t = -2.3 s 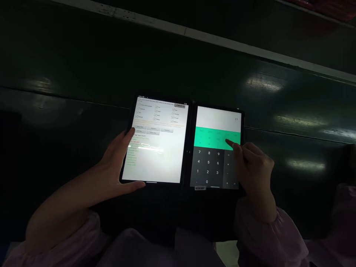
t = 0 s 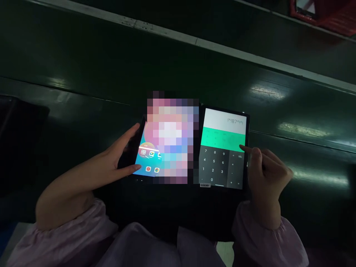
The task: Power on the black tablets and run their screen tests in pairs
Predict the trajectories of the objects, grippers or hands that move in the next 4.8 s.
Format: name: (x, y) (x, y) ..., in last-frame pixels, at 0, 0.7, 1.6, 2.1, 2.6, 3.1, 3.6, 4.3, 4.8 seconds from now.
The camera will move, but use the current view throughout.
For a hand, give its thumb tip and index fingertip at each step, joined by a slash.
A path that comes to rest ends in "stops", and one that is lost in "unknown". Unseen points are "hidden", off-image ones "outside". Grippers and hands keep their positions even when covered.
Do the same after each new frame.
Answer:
left hand: (141, 161)/(129, 123) (141, 140)/(132, 123) (138, 138)/(133, 124) (136, 137)/(132, 124) (138, 136)/(135, 124) (137, 133)/(135, 125) (138, 134)/(136, 126) (138, 136)/(136, 127) (137, 127)/(138, 121)
right hand: (253, 147)/(239, 164) (253, 149)/(247, 171) (253, 157)/(251, 179) (253, 156)/(252, 178) (248, 143)/(236, 154) (250, 145)/(235, 149) (217, 156)/(208, 156) (250, 147)/(237, 143) (244, 147)/(233, 141)

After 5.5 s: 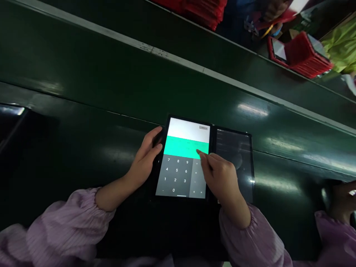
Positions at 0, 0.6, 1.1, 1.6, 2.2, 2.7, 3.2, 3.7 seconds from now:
left hand: (161, 140)/(161, 127) (163, 149)/(164, 127) (168, 153)/(163, 125) (165, 151)/(164, 127) (166, 136)/(164, 117) (170, 130)/(166, 113) (166, 130)/(165, 113) (168, 131)/(165, 113)
right hand: (204, 152)/(197, 156) (200, 156)/(194, 165) (210, 151)/(203, 162) (206, 152)/(197, 153) (237, 145)/(226, 149) (249, 148)/(235, 146) (227, 157)/(213, 158) (241, 152)/(227, 156)

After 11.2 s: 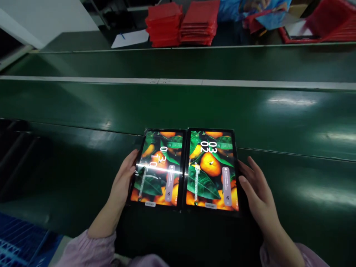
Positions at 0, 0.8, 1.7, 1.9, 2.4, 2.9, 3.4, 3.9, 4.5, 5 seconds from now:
black tablet: (211, 171) (227, 167) stops
black tablet: (157, 168) (175, 166) stops
left hand: (136, 161)/(137, 151) (171, 164)/(153, 141) (154, 202)/(145, 165) (160, 199)/(147, 164) (156, 186)/(146, 160) (154, 196)/(148, 165) (151, 190)/(149, 165) (152, 189)/(151, 164) (154, 191)/(150, 161) (154, 190)/(149, 162)
right hand: (240, 174)/(245, 154) (253, 184)/(248, 188) (251, 247)/(225, 217) (244, 217)/(231, 189) (243, 231)/(230, 218) (240, 242)/(226, 232) (230, 221)/(216, 202) (220, 221)/(212, 216) (220, 225)/(211, 215) (221, 223)/(216, 221)

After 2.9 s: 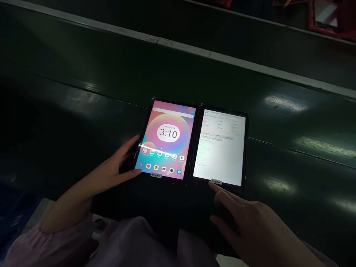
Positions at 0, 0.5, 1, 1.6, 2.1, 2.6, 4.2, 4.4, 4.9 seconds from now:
left hand: (142, 165)/(138, 136) (139, 160)/(138, 136) (140, 158)/(141, 135) (143, 161)/(140, 132) (142, 160)/(139, 133) (142, 125)/(143, 119) (145, 114)/(147, 109) (144, 113)/(146, 109) (147, 117)/(148, 111)
right hand: (218, 211)/(207, 203) (215, 193)/(204, 177) (205, 193)/(198, 189) (206, 195)/(198, 188) (207, 194)/(200, 193) (254, 150)/(249, 165) (207, 223)/(200, 218) (209, 193)/(204, 200) (291, 205)/(271, 194)

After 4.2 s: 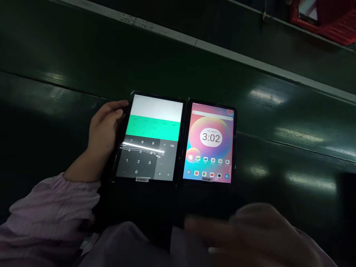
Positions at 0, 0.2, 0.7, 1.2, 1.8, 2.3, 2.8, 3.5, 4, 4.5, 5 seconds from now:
right hand: (198, 222)/(191, 217) (199, 192)/(195, 198) (275, 194)/(258, 184) (264, 160)/(246, 175) (231, 151)/(239, 180) (232, 148)/(236, 173) (229, 141)/(222, 148) (210, 151)/(205, 163) (226, 142)/(225, 161) (229, 140)/(229, 160) (184, 138)/(179, 139)

